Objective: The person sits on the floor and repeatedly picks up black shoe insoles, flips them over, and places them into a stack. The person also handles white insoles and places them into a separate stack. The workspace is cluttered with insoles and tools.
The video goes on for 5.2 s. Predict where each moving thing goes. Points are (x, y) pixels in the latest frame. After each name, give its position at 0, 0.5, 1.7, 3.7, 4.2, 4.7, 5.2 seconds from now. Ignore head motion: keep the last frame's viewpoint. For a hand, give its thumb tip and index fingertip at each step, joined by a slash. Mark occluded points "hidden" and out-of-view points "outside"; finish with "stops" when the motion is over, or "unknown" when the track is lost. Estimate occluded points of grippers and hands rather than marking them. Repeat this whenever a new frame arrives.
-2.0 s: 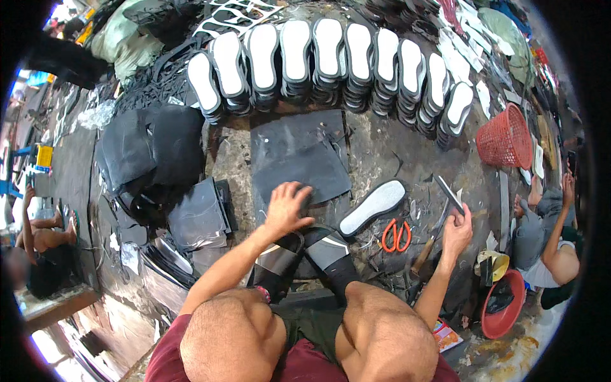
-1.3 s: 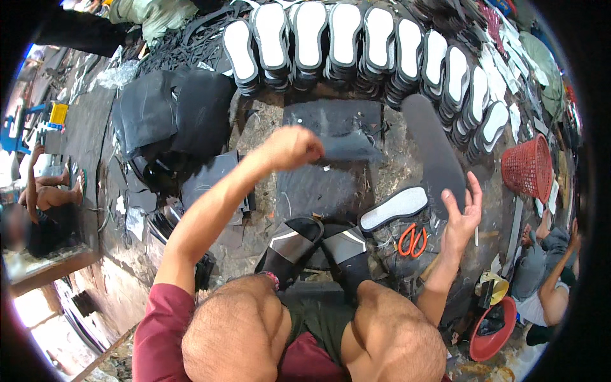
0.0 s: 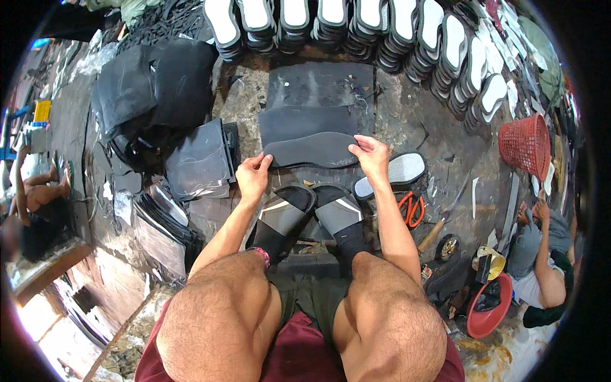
black rubber sheet with traced outlines: (305, 124) (305, 124) (250, 165) (302, 115) (321, 107) (317, 117) (330, 126)
black and white insole: (311, 150) (312, 150) hidden (317, 139) (321, 136) (322, 100) (328, 116)
black and white insole: (392, 175) (392, 175) (392, 175) (392, 180) (439, 171) (400, 196) (335, 147)
left hand: (269, 157)/(261, 153) (270, 157)/(261, 153) (235, 113)/(263, 97) (286, 149)/(280, 133) (276, 131)/(271, 113) (280, 111)/(274, 92) (285, 137)/(277, 127)
right hand: (349, 147)/(355, 135) (351, 156)/(365, 148) (312, 214)/(317, 137) (393, 190)/(375, 165) (445, 169)/(453, 145) (432, 186)/(415, 168) (371, 149)/(372, 131)

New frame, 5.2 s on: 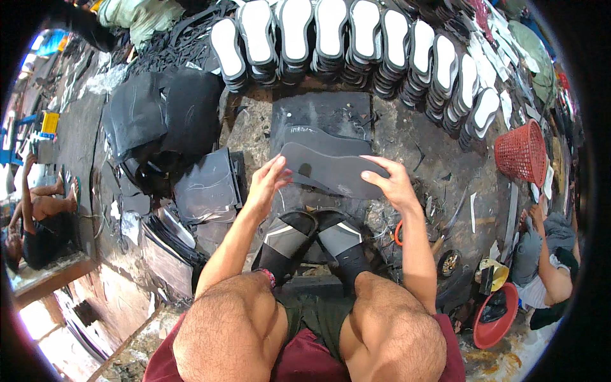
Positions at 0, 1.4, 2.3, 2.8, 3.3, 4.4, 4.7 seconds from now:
black rubber sheet with traced outlines: (327, 148) (327, 148) (330, 152) (263, 192) (219, 199) (258, 197) (350, 139)
black and white insole: (327, 142) (327, 142) (326, 138) (320, 146) (305, 166) hidden hidden
black and white insole: (334, 173) (321, 176) (323, 169) hidden hidden hidden hidden
left hand: (286, 166)/(279, 156) (285, 167)/(279, 165) (276, 161)/(277, 160) (234, 127)/(274, 114) (248, 121)/(313, 131) (247, 106)/(305, 100) (186, 136)/(212, 70)
right hand: (366, 174)/(367, 157) (355, 174)/(361, 167) (360, 178)/(369, 167) (324, 161)/(336, 119) (317, 205)/(328, 195) (305, 193)/(343, 139) (325, 178)/(332, 143)

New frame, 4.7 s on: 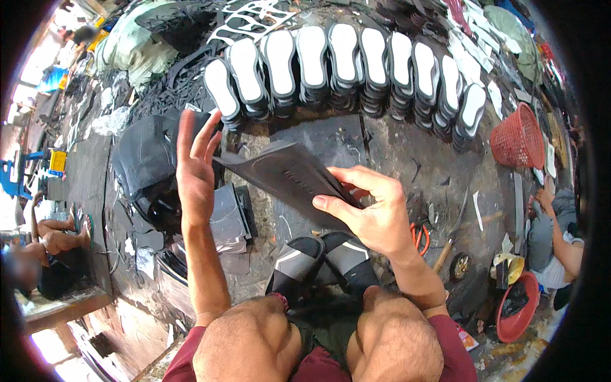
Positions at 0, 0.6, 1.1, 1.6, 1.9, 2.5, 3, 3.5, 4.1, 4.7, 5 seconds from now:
black rubber sheet with traced outlines: (291, 180) (326, 221) (333, 225) (323, 184) (318, 187) (320, 183) (232, 161) (143, 143) (133, 142) stops
black rubber sheet with traced outlines: (225, 216) (225, 216) (225, 216) (225, 216) (225, 216) (225, 216) (225, 216) (225, 216) (220, 217) (322, 201) (319, 202)
left hand: (198, 173)/(215, 113) (306, 217)/(296, 192) (306, 213)/(306, 185) (287, 200)/(281, 186) (288, 201)/(281, 188) (283, 183)/(268, 177) (191, 186)/(194, 185) (188, 159)/(176, 141) (206, 240)/(200, 240) (294, 197)/(292, 185) (277, 111)/(251, 80)
right hand: (321, 202)/(325, 170) (337, 205)/(338, 187) (317, 176)/(314, 174) (291, 196)/(286, 178) (329, 165)/(328, 147) (356, 160)/(361, 162) (349, 150)/(346, 141) (347, 172)/(349, 161) (329, 176)/(329, 167) (359, 180)/(361, 165) (325, 128)/(326, 105)

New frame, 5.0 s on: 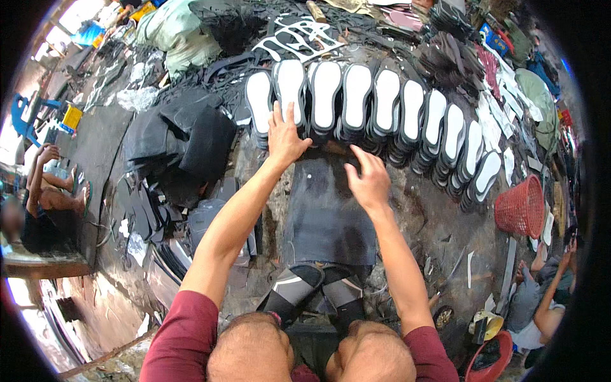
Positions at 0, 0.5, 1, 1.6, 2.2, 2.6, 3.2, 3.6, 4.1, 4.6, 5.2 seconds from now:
black rubber sheet with traced outlines: (334, 236) (334, 236) (334, 236) (334, 236) (334, 236) (334, 236) (334, 236) (334, 236) (335, 216) (333, 242) (333, 242)
black and white insole: (290, 88) (290, 83) (286, 85) (285, 83) (231, 47) (325, 115) (297, 175) (237, 209) stops
black and white insole: hidden hidden hidden hidden hidden (335, 145) (372, 215) (393, 261) (416, 241) (342, 235) (335, 248)
left hand: (305, 140)/(287, 103) (306, 121)/(279, 95) (298, 113)/(273, 95) (299, 113)/(274, 92) (242, 50)/(243, 58) (310, 193)/(296, 105) (254, 222)/(267, 161) (272, 243)/(258, 217) (323, 214)/(319, 211) (307, 235)/(300, 225) (300, 251)/(291, 245)
right hand: (348, 168)/(354, 147) (314, 126)/(311, 112) (304, 135)/(303, 126) (301, 136)/(300, 125) (291, 128)/(295, 122) (324, 141)/(339, 95) (389, 237)/(421, 200) (403, 275)/(406, 256) (418, 263)/(434, 236) (373, 239)/(378, 219) (362, 248)/(370, 232)

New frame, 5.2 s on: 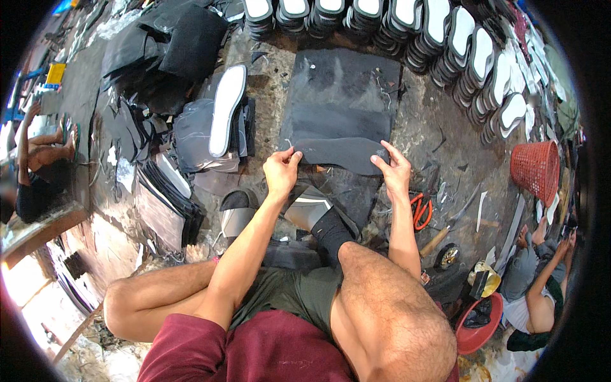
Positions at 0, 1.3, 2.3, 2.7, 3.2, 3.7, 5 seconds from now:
black rubber sheet with traced outlines: (341, 129) (375, 158) (329, 123) (329, 123) (329, 123) (329, 123) (236, 193)
black and white insole: (227, 110) (227, 110) (311, 113) (334, 138) (331, 139) (331, 137) hidden
black and white insole: (341, 155) hidden (329, 106) (329, 106) (329, 106) (329, 106) (301, 155)
left hand: (300, 154)/(290, 148) (328, 192)/(333, 172) (275, 141)/(279, 131) (296, 138)/(288, 128) (293, 141)/(284, 132) (294, 138)/(285, 129) (268, 89)/(287, 116)
right hand: (372, 158)/(382, 141) (418, 104)/(419, 101) (384, 124)/(404, 93) (375, 141)/(383, 127) (368, 140)/(377, 128) (369, 139)/(378, 129) (317, 196)/(325, 182)

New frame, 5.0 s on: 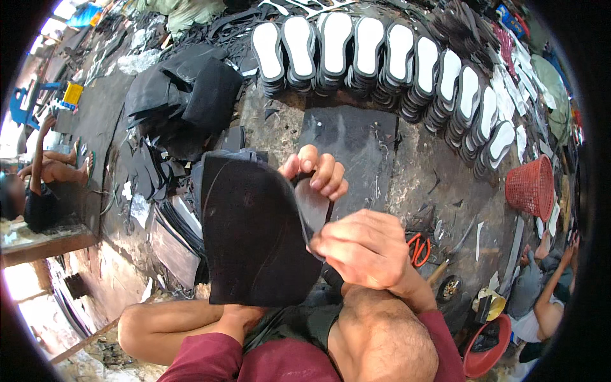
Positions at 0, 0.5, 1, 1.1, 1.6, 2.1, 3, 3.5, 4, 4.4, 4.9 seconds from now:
black rubber sheet with traced outlines: (261, 232) (282, 229) (336, 212) (333, 205) (245, 100) (179, 86) stops
black rubber sheet with traced outlines: hidden hidden hidden hidden hidden (249, 172) (283, 185) (344, 182) stops
black and white insole: (335, 43) (335, 43) (335, 43) (335, 43) (335, 43) (335, 43) (335, 43) (335, 43) (338, 35) (337, 33) (340, 18)
left hand: (288, 150)/(302, 172) (294, 153)/(335, 120) (324, 191)/(324, 156) (313, 177)/(315, 162) (165, 98)/(176, 95) (217, 196)/(211, 197) (270, 167)/(253, 160) (281, 144)/(271, 134) (331, 107)/(326, 96) (343, 80)/(322, 61) (334, 87)/(319, 68)
right hand: (326, 234)/(331, 223) (335, 198)/(353, 174) (342, 192)/(344, 168) (355, 179)/(349, 166) (422, 111)/(425, 97) (308, 179)/(305, 167) (311, 183)/(311, 178) (385, 168)/(393, 152) (325, 65)/(346, 42) (327, 56)/(348, 42) (322, 17)/(351, 22)

